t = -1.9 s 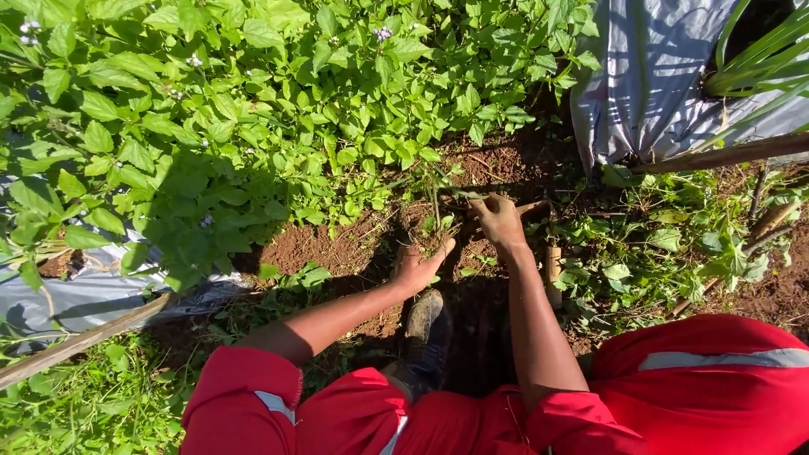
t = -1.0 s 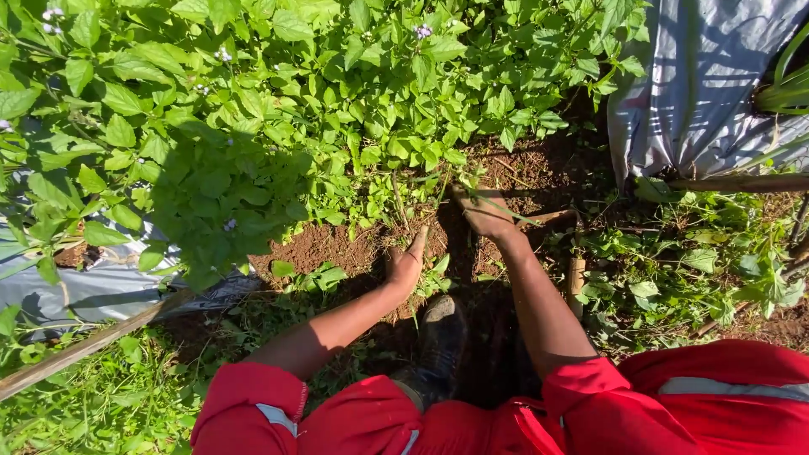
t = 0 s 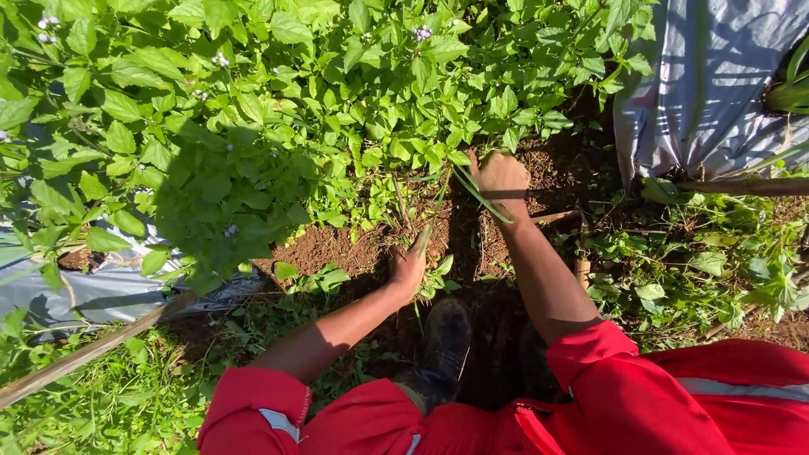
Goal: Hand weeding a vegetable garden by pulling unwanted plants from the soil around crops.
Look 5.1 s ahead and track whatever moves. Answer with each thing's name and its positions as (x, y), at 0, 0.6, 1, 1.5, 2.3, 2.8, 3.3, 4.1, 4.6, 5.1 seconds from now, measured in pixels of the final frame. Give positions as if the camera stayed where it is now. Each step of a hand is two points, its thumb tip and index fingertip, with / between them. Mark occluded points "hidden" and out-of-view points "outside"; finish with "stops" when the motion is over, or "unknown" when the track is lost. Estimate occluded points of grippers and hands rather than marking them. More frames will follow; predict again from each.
weed clump with thin stems and roots: (406, 226) (423, 223) (439, 234) (443, 280) (413, 292) (413, 292) (413, 292) hidden hidden hidden
small weed sprig: (487, 154) (456, 217) hidden hidden hidden hidden hidden hidden hidden hidden
small leafy weed with roots: hidden hidden hidden hidden (430, 196) (517, 190) (466, 203) (290, 278) (286, 276) hidden
small broadleaf seedlings: hidden hidden hidden hidden hidden hidden hidden hidden (359, 203) (402, 218)
left hand: (422, 234)/(433, 253) (438, 229)/(440, 237) (451, 259)/(428, 260) (416, 278)/(408, 276) (372, 292)/(396, 281) (374, 291)/(397, 280) (381, 296)/(396, 274) (341, 314)/(349, 275) (367, 316)/(327, 270) (352, 298)/(307, 261)
right hand: (478, 156)/(493, 177) (458, 226)/(452, 224) (459, 225)/(456, 237) (435, 218)/(447, 194) (420, 208)/(423, 197) (495, 194)/(510, 194) (474, 218)/(474, 206) (453, 226)/(451, 209) (367, 203)/(360, 190) (394, 225)/(395, 219)

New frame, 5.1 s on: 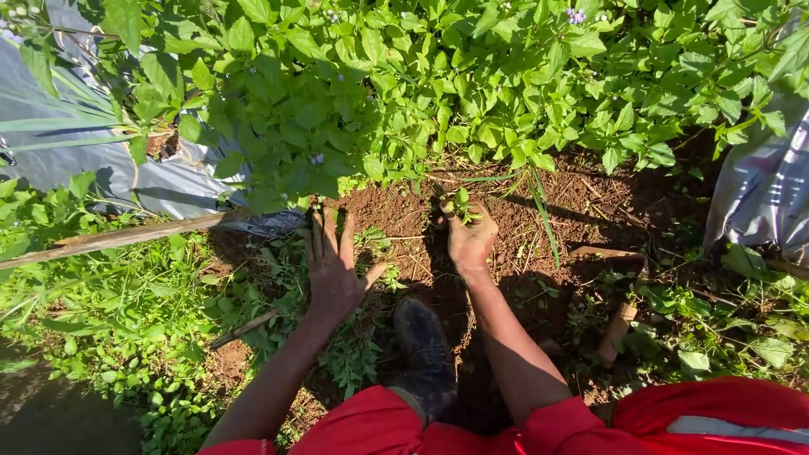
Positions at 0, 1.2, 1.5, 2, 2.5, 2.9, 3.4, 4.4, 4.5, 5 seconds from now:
small broadleaf seedlings: (463, 206) (523, 219) (552, 213) (445, 241) hidden hidden hidden hidden hidden hidden
long-bladed grass weed: (531, 181) (531, 181) (531, 181) (531, 181) (531, 181) (531, 181) (528, 152) (550, 149) (551, 148) (545, 132)
left hand: (388, 268)/(358, 218) (446, 236)/(439, 206) (460, 231)/(451, 188) (431, 207)/(430, 187) (437, 204)/(433, 174) (430, 207)/(429, 185) (433, 208)/(432, 187) stops
right hand: (452, 210)/(455, 206) (509, 217)/(515, 216) (540, 219)/(549, 227) (424, 250)/(432, 247) (447, 178)/(460, 155) (477, 213)/(477, 207) (495, 157)/(514, 147) (510, 156)/(543, 141) (521, 158)/(541, 144) (523, 151)/(536, 136)

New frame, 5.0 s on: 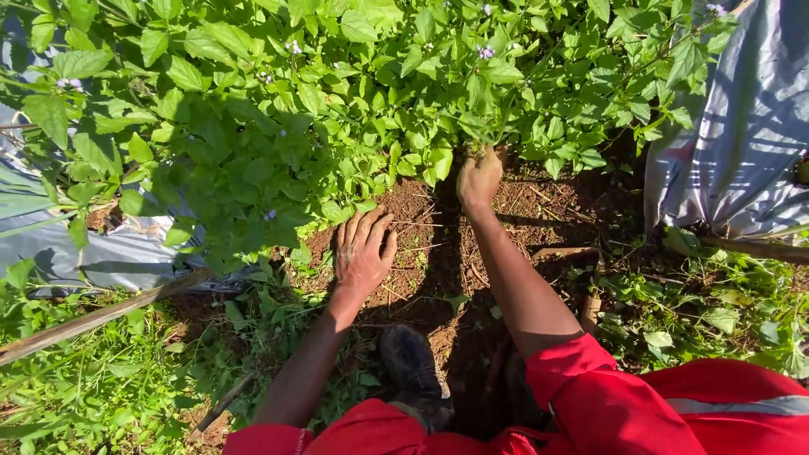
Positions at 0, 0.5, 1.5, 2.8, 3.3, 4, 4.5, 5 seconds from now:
long-bladed grass weed: (484, 147) (494, 159) (464, 154) hidden hidden hidden hidden hidden
left hand: (394, 235)/(390, 219) (396, 235)/(391, 220) (394, 235)/(390, 221) (390, 263)/(370, 220) (390, 325)/(378, 323) (413, 255)/(422, 219) (326, 157)/(325, 124) (323, 164)/(316, 137)
right hand: (469, 165)/(479, 149) (505, 159)/(503, 166) (454, 171)/(465, 179) (455, 226)/(452, 220) (558, 212)/(547, 214) (527, 223)/(518, 225) (492, 202)/(482, 207) (428, 175)/(442, 162)

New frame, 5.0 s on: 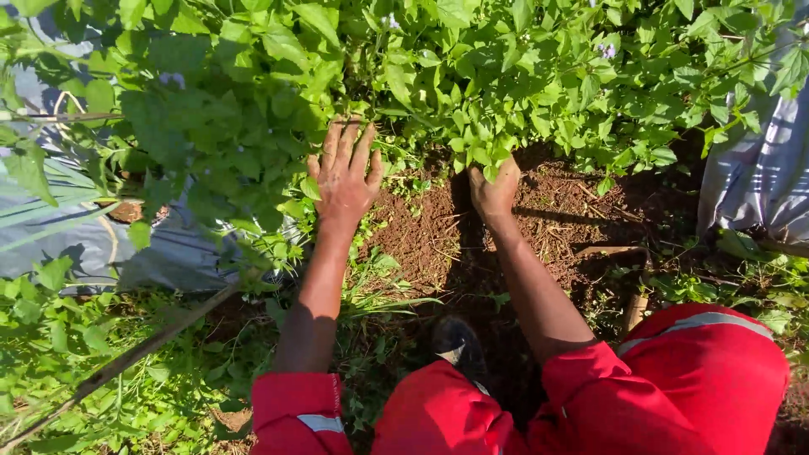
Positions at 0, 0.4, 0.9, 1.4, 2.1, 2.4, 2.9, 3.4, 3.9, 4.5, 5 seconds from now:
bunch of green leafy weeds: (487, 152) (520, 159) (510, 170) (534, 149) (508, 138) (529, 150) (504, 132) (475, 133) (505, 136) (489, 125) (462, 115)
left hand: (380, 158)/(372, 129) (374, 154)/(368, 127) (373, 153)/(367, 129) (366, 153)/(361, 137) (368, 152)/(362, 135) (368, 150)/(364, 133) (365, 148)/(360, 130) (370, 146)/(366, 129) (367, 152)/(363, 134) stops
right hand: (473, 170)/(488, 157) (509, 155)/(517, 158) (501, 170)/(509, 161) (543, 152)/(536, 156) (497, 152)/(497, 150) (517, 160)/(512, 164) (493, 154)/(502, 156) (467, 161)/(472, 144) (492, 155)/(493, 154) (486, 140)/(478, 135) (450, 140)/(459, 127)

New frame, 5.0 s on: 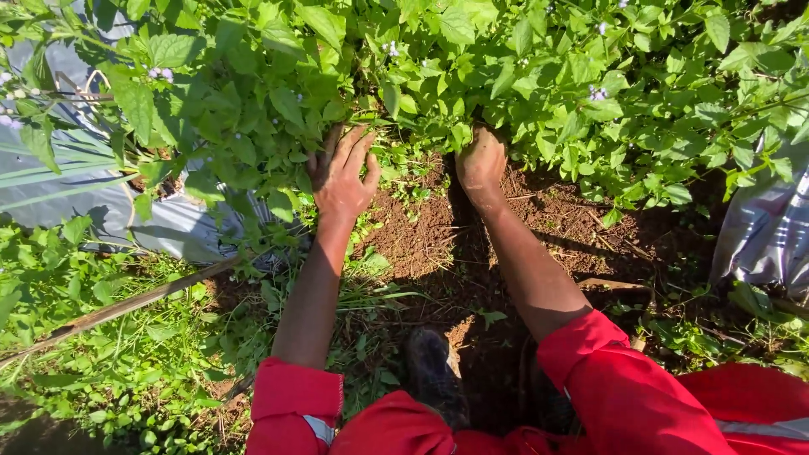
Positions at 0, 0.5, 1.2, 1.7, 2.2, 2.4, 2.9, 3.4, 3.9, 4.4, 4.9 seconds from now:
bunch of green leafy weeds: (480, 126) (481, 127) (478, 127) (522, 144) (456, 124) (479, 127) (447, 114) (476, 151) (464, 146) (480, 122) (419, 122)
left hand: (374, 154)/(373, 137) (372, 156)/(371, 140) (396, 158)/(371, 129) (403, 137)/(381, 122) (398, 139)/(385, 141) (396, 139)/(385, 148) (398, 135)/(385, 128) (395, 137)/(386, 135) (396, 136)/(388, 133) (394, 148)/(387, 143) (391, 157)/(375, 137)
right hand: (465, 150)/(476, 138) (462, 139)/(468, 140) (466, 143)/(471, 144) (508, 170)/(506, 172) (453, 147)/(453, 125) (456, 147)/(463, 122) (431, 142)/(445, 118) (469, 146)/(459, 150) (447, 148)/(444, 150) (468, 146)/(469, 143) (424, 140)/(424, 124)

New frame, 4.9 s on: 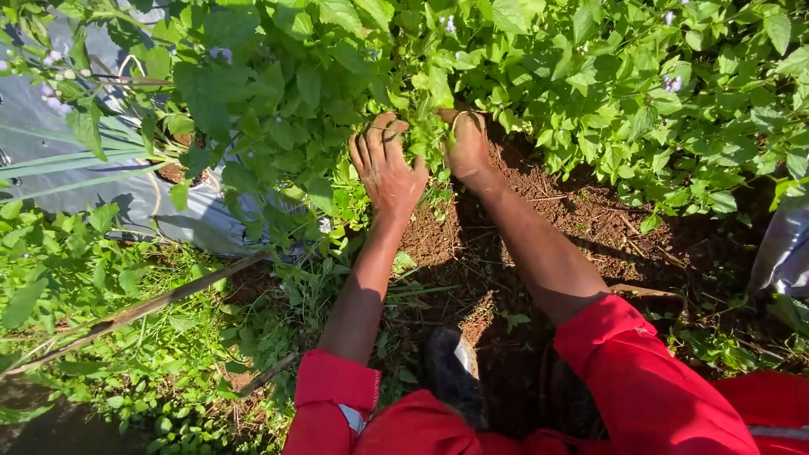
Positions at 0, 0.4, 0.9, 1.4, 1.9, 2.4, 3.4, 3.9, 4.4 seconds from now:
bunch of green leafy weeds: (442, 120) (528, 140) (486, 107) (487, 115) (505, 123) (455, 105) (504, 113) (534, 183) (508, 133)
right hand: (447, 139)/(447, 123) (508, 148)/(504, 155) (495, 141)/(478, 126) (470, 129)/(475, 127) (498, 152)/(496, 153) (445, 127)/(454, 111) (491, 132)/(486, 130) (497, 211)/(486, 195) (511, 156)/(502, 146)

